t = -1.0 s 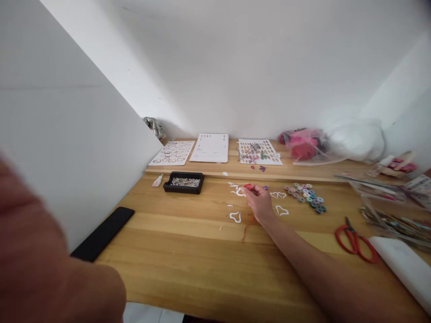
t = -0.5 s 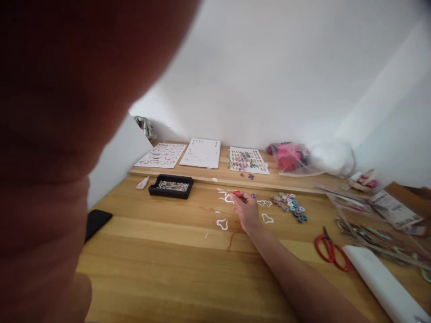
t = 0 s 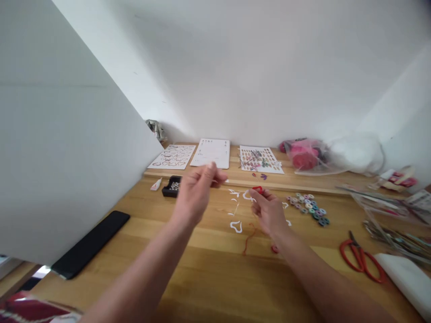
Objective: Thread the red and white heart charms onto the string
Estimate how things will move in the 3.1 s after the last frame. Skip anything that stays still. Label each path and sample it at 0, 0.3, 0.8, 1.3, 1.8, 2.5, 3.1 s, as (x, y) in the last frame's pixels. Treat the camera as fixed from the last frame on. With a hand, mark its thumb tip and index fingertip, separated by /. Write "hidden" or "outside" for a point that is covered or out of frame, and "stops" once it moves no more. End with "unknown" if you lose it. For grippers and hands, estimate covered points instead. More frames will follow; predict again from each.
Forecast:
red and white heart charm with string: (253, 193) (256, 191) (256, 192) (250, 205) (241, 211) stops
left hand: (218, 169)/(226, 178) (240, 177)/(247, 187) (250, 188)/(248, 193) (244, 201)/(241, 205) (236, 206)/(234, 211) stops
right hand: (250, 190)/(254, 194) (252, 188)/(258, 192) (250, 190)/(256, 194) (246, 200)/(251, 206) (237, 208)/(243, 210) (237, 211)/(241, 217) (237, 211)/(239, 215)

